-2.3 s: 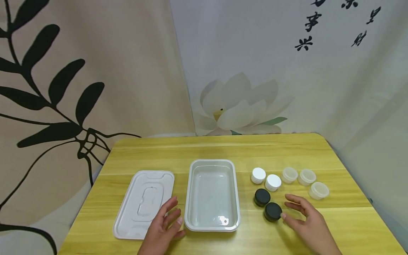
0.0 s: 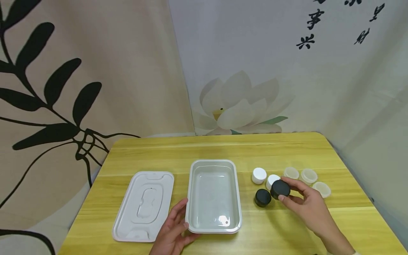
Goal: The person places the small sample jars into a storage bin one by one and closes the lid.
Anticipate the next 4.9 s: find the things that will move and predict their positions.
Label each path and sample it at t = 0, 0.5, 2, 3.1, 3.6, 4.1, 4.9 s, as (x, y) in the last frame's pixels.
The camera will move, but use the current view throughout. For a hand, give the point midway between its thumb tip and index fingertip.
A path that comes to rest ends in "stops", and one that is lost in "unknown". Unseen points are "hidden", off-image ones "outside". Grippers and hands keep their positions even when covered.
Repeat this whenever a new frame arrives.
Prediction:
small black jar: (280, 189) (236, 175) (200, 177) stops
right hand: (275, 187) (231, 172) (197, 174) (204, 168) (227, 166) (259, 179) (264, 196)

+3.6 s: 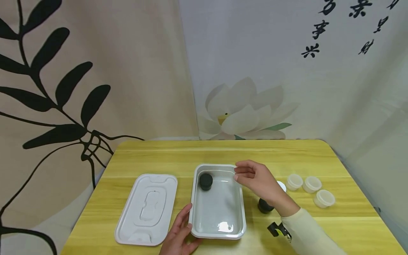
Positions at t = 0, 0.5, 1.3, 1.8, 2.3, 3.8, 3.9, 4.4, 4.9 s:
small black jar: (265, 205) (265, 205) (265, 205) (266, 204) (265, 199) (208, 190) (207, 192) stops
right hand: (231, 170) (263, 184) (267, 202) (263, 202) (263, 196) (205, 188) (204, 189) stops

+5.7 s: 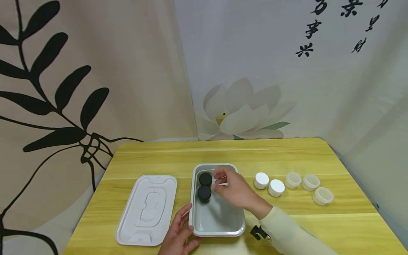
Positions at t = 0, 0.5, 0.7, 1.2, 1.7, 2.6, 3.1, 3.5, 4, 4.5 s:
small white jar: (276, 188) (276, 188) (276, 188) (276, 188) (276, 188) (277, 188) (272, 180) (252, 175) (226, 184) (209, 199)
right hand: (210, 179) (244, 167) (259, 167) (279, 178) (276, 184) (275, 184) (272, 177) (250, 173) (224, 180) (207, 195)

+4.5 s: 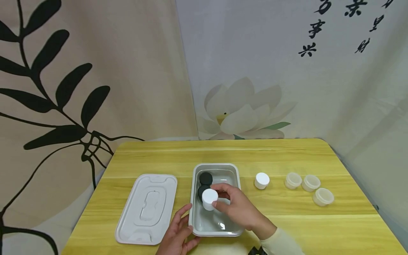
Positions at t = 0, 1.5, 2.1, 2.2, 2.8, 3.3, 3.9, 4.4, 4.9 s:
small white jar: (210, 199) (204, 209) stops
right hand: (207, 195) (202, 208) (204, 201) (206, 196) (236, 169) (260, 167) (261, 176) (258, 180) (256, 174)

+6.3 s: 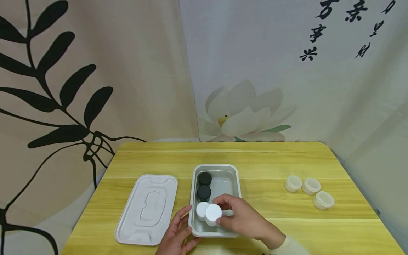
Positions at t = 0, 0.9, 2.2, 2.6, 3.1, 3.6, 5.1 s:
small white jar: (214, 214) (202, 222) stops
right hand: (210, 214) (200, 223) (199, 223) (201, 216) (214, 195) (257, 178) (322, 198)

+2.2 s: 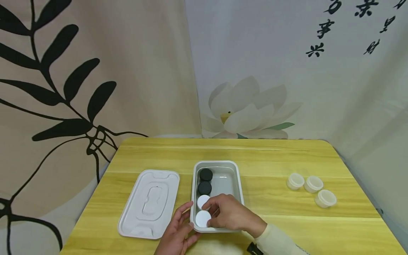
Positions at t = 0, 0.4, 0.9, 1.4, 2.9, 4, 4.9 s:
small translucent jar: (326, 198) (326, 198) (326, 198) (326, 198) (326, 199) (292, 177) (228, 168)
right hand: (201, 219) (203, 212) (216, 191) (260, 176) (324, 197) (290, 174) (225, 166)

